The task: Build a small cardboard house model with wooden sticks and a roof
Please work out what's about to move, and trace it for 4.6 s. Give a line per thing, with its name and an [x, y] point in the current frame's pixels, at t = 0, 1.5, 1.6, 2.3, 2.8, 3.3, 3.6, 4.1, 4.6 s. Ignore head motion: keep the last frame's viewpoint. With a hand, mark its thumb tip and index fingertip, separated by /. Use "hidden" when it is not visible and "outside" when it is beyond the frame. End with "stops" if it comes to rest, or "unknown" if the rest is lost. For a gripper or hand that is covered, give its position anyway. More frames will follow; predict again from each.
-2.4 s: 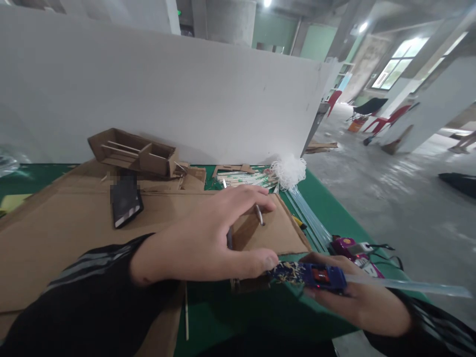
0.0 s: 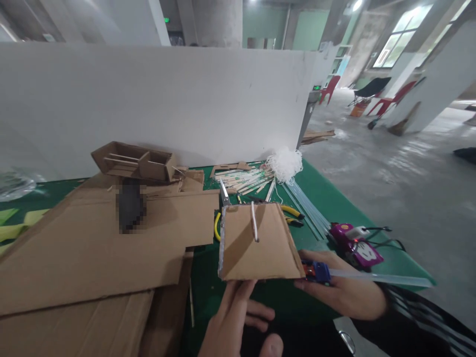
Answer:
blue hot glue gun: [314, 272] [312, 275] [313, 275] [315, 276] [330, 281] [340, 281] [325, 276] [320, 275] [317, 276]
left hand: [265, 329]/[258, 271] [265, 318]/[256, 265] [263, 318]/[255, 266] [260, 312]/[248, 260] [265, 318]/[250, 259] [262, 309]/[253, 262] [253, 273]/[256, 260] [250, 278]/[257, 265] [254, 306]/[253, 271]
right hand: [296, 281]/[288, 271] [297, 284]/[290, 272] [297, 284]/[290, 273] [299, 286]/[294, 278] [308, 287]/[300, 275] [315, 287]/[307, 278] [304, 282]/[302, 276] [302, 284]/[300, 278] [298, 286]/[297, 279]

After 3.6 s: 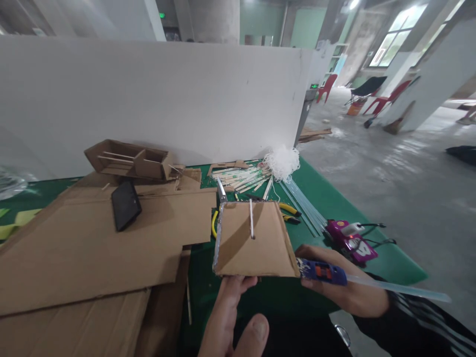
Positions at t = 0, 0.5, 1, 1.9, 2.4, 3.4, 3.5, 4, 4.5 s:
blue hot glue gun: [321, 272] [316, 270] [313, 272] [313, 273] [315, 272] [315, 274] [314, 277] [322, 269] [372, 172]
left hand: [250, 269]/[253, 257] [246, 275]/[253, 262] [250, 302]/[249, 267] [251, 302]/[250, 266] [245, 279]/[249, 265] [238, 270]/[247, 263] [240, 270]/[247, 262] [243, 268]/[249, 261] [246, 272]/[250, 261]
right hand: [300, 278]/[298, 272] [298, 279]/[296, 274] [295, 281]/[293, 275] [295, 284]/[292, 278] [298, 282]/[294, 277] [298, 284]/[293, 277] [299, 285]/[294, 278] [325, 274]/[324, 279] [355, 184]/[365, 194]

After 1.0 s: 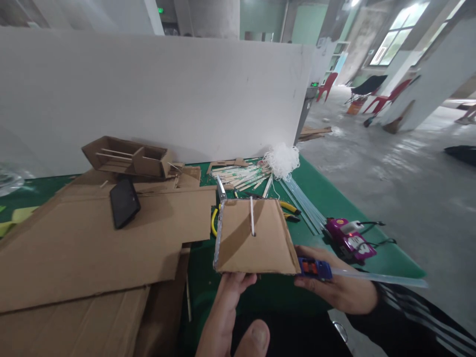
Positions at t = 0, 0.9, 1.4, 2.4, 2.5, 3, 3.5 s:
blue hot glue gun: [312, 269] [312, 270] [314, 269] [315, 272] [314, 274] [322, 267] [373, 170]
left hand: [250, 298]/[249, 265] [251, 298]/[250, 264] [245, 276]/[249, 262] [238, 267]/[247, 260] [240, 267]/[247, 259] [243, 265]/[249, 258] [246, 269]/[249, 258]
right hand: [294, 279]/[293, 273] [294, 281]/[292, 275] [297, 279]/[294, 274] [298, 281]/[293, 274] [299, 282]/[294, 276] [325, 271]/[323, 276] [355, 182]/[365, 192]

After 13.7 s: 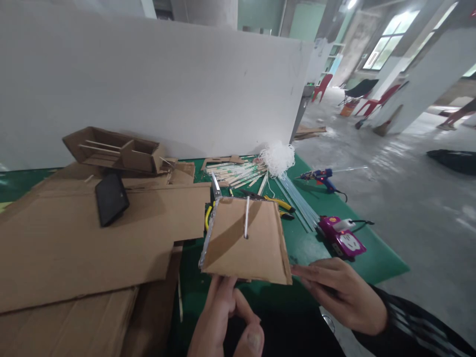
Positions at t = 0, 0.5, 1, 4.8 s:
right hand: [307, 280]/[284, 271] [307, 281]/[285, 273] [308, 283]/[284, 275] [305, 280]/[293, 278]

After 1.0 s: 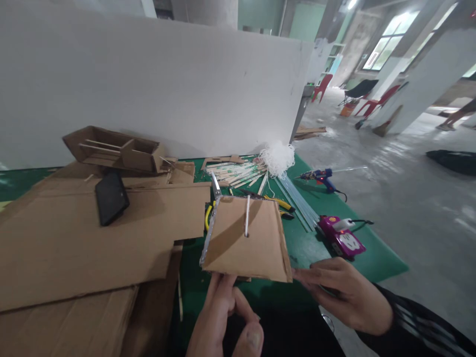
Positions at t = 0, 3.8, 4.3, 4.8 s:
thin wooden stick: [314, 284] [309, 278] [313, 280] [306, 271]
right hand: [308, 282]/[284, 274] [305, 279]/[293, 277] [312, 283]/[299, 279] [308, 274]/[298, 273]

